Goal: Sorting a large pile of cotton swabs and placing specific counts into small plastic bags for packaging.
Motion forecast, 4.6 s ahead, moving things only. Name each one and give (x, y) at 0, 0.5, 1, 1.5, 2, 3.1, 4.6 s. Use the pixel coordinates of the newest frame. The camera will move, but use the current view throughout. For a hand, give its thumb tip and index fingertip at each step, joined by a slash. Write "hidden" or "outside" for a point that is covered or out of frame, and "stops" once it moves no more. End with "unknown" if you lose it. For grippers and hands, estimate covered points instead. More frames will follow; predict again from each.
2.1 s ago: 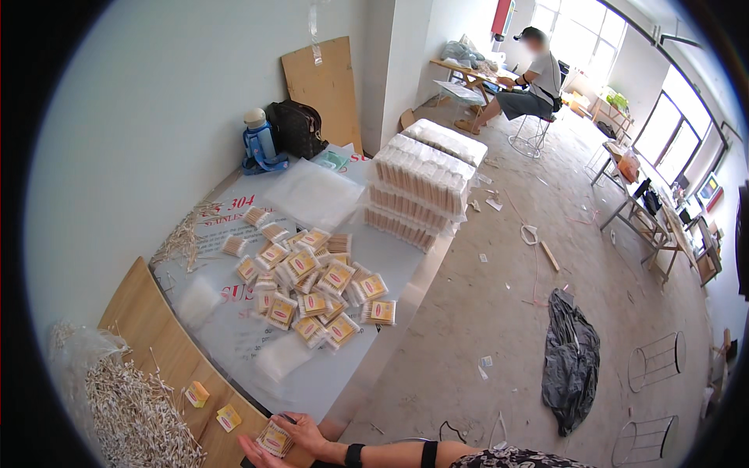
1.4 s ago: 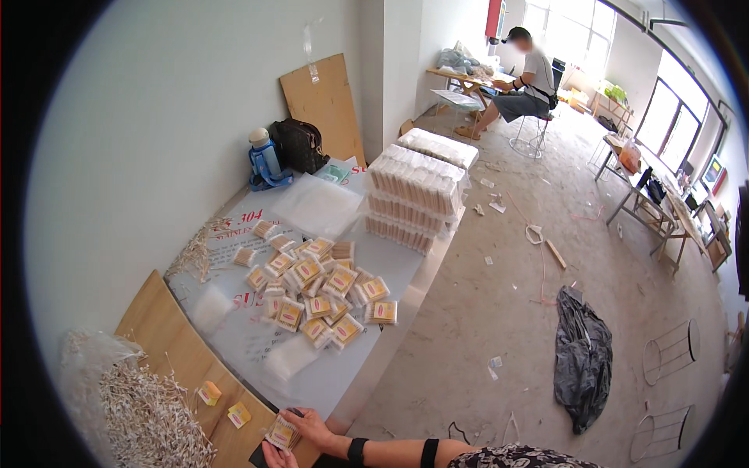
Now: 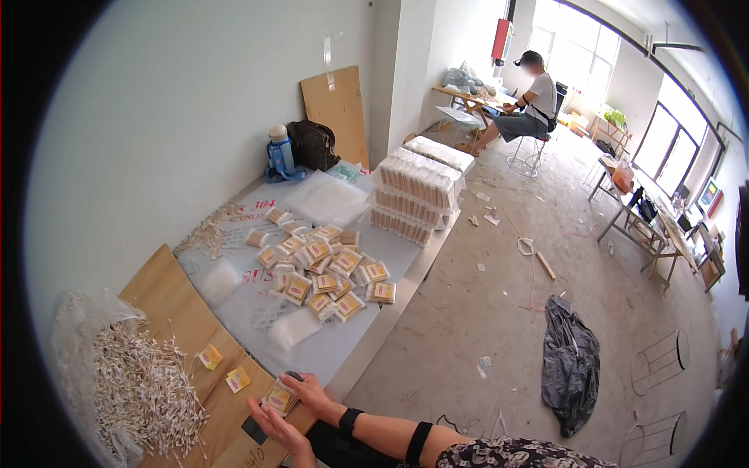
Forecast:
small clear swab bag with yellow label: (280, 399) (279, 400) (278, 396) (283, 389) (292, 385) (288, 391) (288, 391)
small bunch of cotton swabs: hidden hidden hidden hidden hidden (200, 425) (246, 439)
left hand: (261, 407)/(250, 398) (251, 405)/(241, 395) (267, 417)/(250, 408) (282, 419)/(264, 408) (283, 420)/(269, 411) (231, 426)/(202, 416) (271, 445)/(238, 432)
right hand: (278, 375)/(279, 384) (280, 376)/(279, 387) (301, 370)/(301, 381) (309, 375)/(310, 382) (293, 371)/(303, 370) (279, 426)/(275, 424) (258, 426)/(243, 414)

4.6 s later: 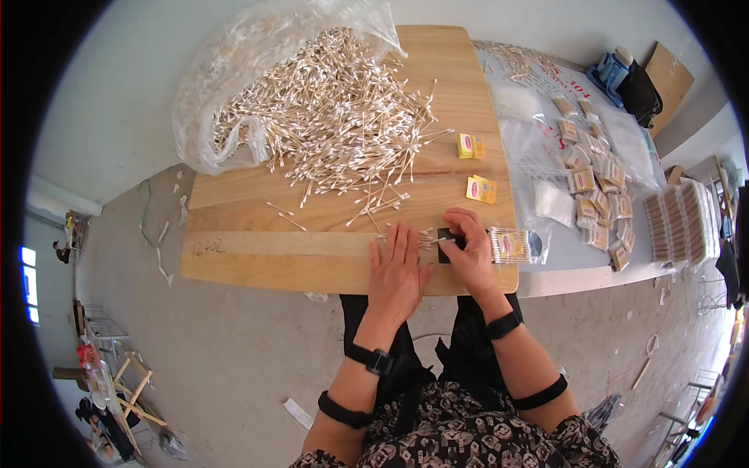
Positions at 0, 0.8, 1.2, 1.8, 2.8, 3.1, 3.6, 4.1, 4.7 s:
left hand: (427, 266)/(414, 228) (421, 264)/(401, 222) (410, 265)/(394, 221) (416, 256)/(399, 224) (395, 267)/(391, 238) (393, 266)/(391, 245) (395, 266)/(393, 244) (404, 261)/(396, 242) (376, 241)/(368, 235)
right hand: (445, 242)/(446, 220) (447, 244)/(449, 225) (434, 240)/(430, 223) (446, 225)/(438, 213) (425, 257)/(427, 252) (425, 258)/(428, 253) (424, 257)/(426, 251) (424, 259)/(425, 253) (419, 256)/(423, 235)

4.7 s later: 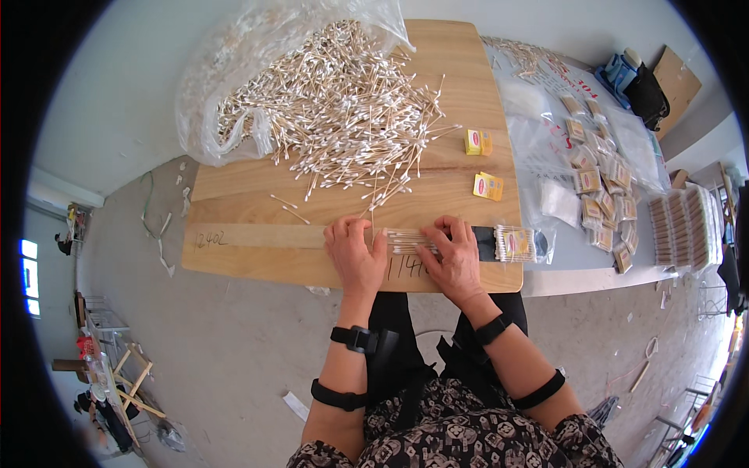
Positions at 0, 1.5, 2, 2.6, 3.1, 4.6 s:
small bunch of cotton swabs: (406, 241) (412, 246) (412, 243) (418, 245) (420, 243) (424, 250)
left hand: (380, 235)/(371, 229) (390, 218)/(386, 216) (396, 226)/(395, 223) (414, 255)/(410, 232) (432, 264)/(419, 222) (418, 262)/(423, 219)
right hand: (423, 251)/(427, 230) (436, 239)/(437, 230) (427, 214)/(421, 206) (457, 218)/(449, 210) (458, 240)/(456, 229) (465, 216)/(456, 201)

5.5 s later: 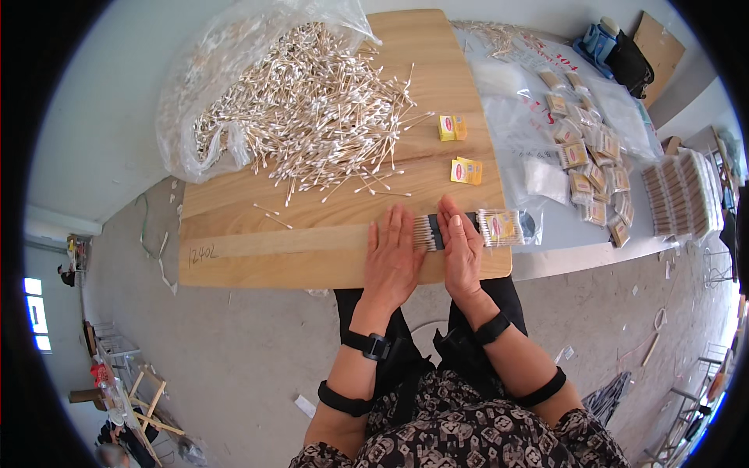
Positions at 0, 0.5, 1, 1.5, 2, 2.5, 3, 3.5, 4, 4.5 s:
small bunch of cotton swabs: (418, 233) (419, 232) (416, 234) (416, 235) (446, 229) (465, 227) (464, 229) hidden hidden hidden
left hand: (421, 246)/(404, 209) (415, 240)/(399, 203) (422, 261)/(407, 221) (427, 266)/(406, 223) (450, 268)/(436, 221) (481, 258)/(469, 214) (460, 216)/(443, 187) (458, 209)/(456, 191) (476, 221)/(466, 204) (464, 214)/(465, 209)
right hand: (458, 215)/(447, 199) (442, 218)/(436, 199) (435, 250)/(424, 225) (417, 289)/(420, 226) (486, 252)/(501, 204) (487, 250)/(503, 206) (517, 208)/(504, 208) (513, 208)/(501, 210) (517, 218)/(508, 207) (502, 217)/(501, 206)

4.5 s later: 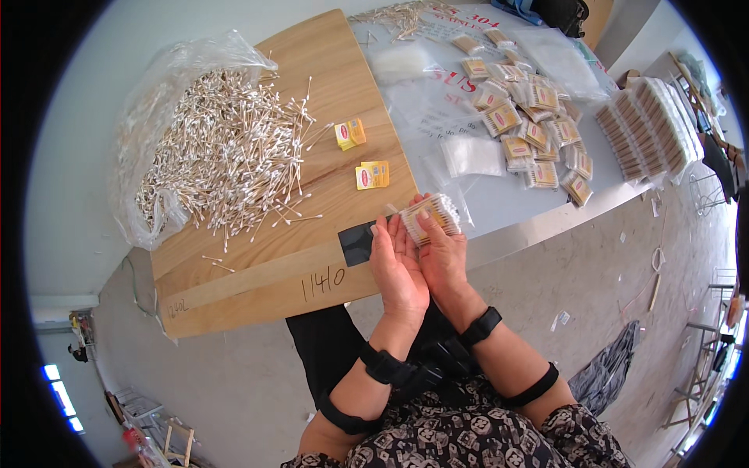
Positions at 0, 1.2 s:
left hand: (371, 224)/(386, 213) (411, 235)/(407, 223)
right hand: (423, 212)/(424, 198) (442, 206)/(441, 193)

